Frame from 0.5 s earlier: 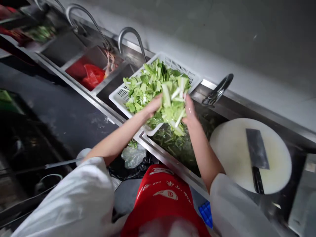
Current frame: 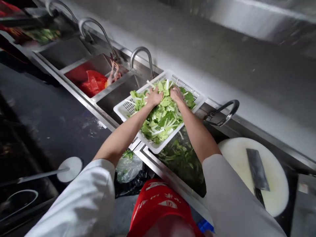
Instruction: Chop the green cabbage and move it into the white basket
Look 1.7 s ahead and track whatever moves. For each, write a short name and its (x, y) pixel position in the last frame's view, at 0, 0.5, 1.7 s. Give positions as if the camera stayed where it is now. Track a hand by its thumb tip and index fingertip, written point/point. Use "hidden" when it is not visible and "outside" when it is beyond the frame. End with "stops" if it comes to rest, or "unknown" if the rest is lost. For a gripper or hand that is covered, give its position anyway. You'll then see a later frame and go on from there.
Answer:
left hand: (164, 93)/(159, 88) (164, 91)/(156, 82) (175, 128)/(175, 130)
right hand: (170, 84)/(171, 85) (173, 77)/(173, 79) (176, 124)/(175, 127)

